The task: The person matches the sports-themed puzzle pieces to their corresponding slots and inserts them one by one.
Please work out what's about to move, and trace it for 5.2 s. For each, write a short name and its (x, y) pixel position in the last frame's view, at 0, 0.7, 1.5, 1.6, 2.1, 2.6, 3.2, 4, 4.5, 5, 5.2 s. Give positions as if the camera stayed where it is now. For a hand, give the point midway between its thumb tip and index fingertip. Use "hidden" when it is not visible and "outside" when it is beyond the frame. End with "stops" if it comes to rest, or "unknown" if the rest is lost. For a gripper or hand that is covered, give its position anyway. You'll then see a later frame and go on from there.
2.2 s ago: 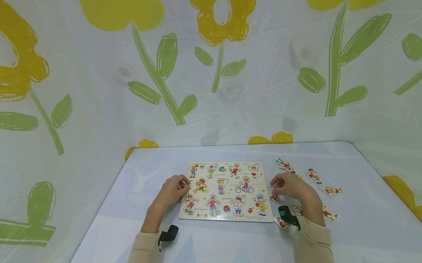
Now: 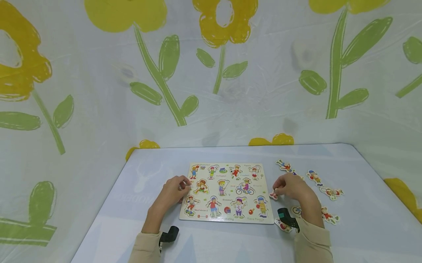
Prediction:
basketball player puzzle piece: (274, 195) (262, 191) (251, 188) (248, 188) (238, 187) (223, 182) (205, 180) (194, 175) stops
right hand: (275, 192) (260, 188) (250, 188) (248, 188) (236, 187) (220, 183) (203, 178) (192, 174) stops

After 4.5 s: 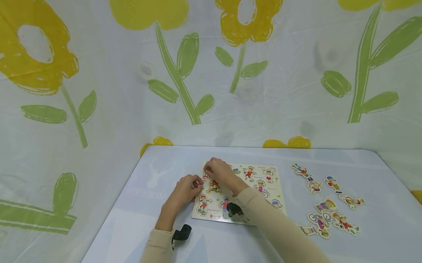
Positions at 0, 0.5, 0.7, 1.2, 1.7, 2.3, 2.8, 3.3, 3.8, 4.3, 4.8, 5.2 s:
right hand: (204, 171) (204, 172) (204, 172) (205, 173) (210, 176) (222, 181) (237, 179) (256, 175) (269, 172) (283, 169) (292, 169) (297, 169)

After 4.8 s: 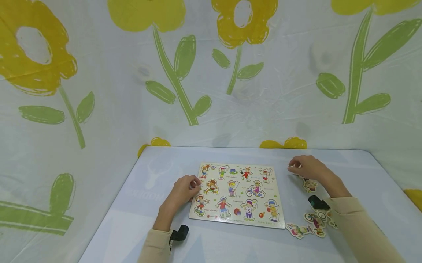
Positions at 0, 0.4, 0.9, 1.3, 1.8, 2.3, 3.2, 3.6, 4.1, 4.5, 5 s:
roller skater puzzle piece: (298, 171) (298, 171) (298, 170) (297, 171) (297, 176) (296, 176) (292, 175) (284, 176) (271, 181) (258, 187) (243, 197)
right hand: (289, 169) (293, 169) (299, 171) (300, 172) (294, 173) (294, 174) (290, 174) (282, 175) (269, 182) (257, 187) (241, 196)

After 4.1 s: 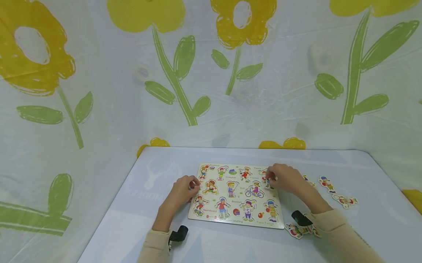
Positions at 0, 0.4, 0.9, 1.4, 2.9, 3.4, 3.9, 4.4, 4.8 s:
roller skater puzzle piece: (270, 181) (257, 188) (242, 198) (229, 205) (222, 208) stops
right hand: (268, 182) (256, 187) (240, 196) (227, 205) (219, 211) (219, 211) (221, 210) (226, 209) (231, 209)

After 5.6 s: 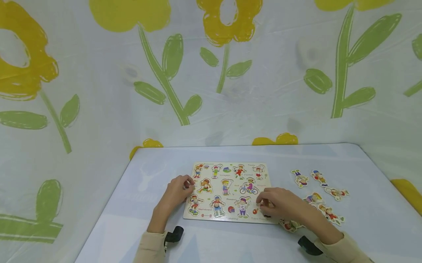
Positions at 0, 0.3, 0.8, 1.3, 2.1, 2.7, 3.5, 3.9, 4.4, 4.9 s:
racket player puzzle piece: (290, 225) (290, 225) (290, 225) (290, 225) (290, 225) (293, 223) (294, 225) (291, 224) (278, 213) (264, 205)
right hand: (258, 208) (265, 214) (280, 225) (288, 229) (293, 229) (295, 229) (294, 229) (290, 227) (274, 214) (262, 203)

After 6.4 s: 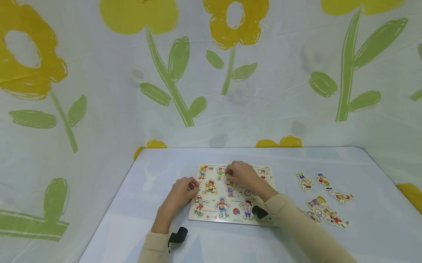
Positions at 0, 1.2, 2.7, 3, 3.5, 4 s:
racket player puzzle piece: (229, 178) (221, 174) stops
right hand: (225, 176) (217, 174) (224, 181) (230, 186) (251, 194) (270, 195)

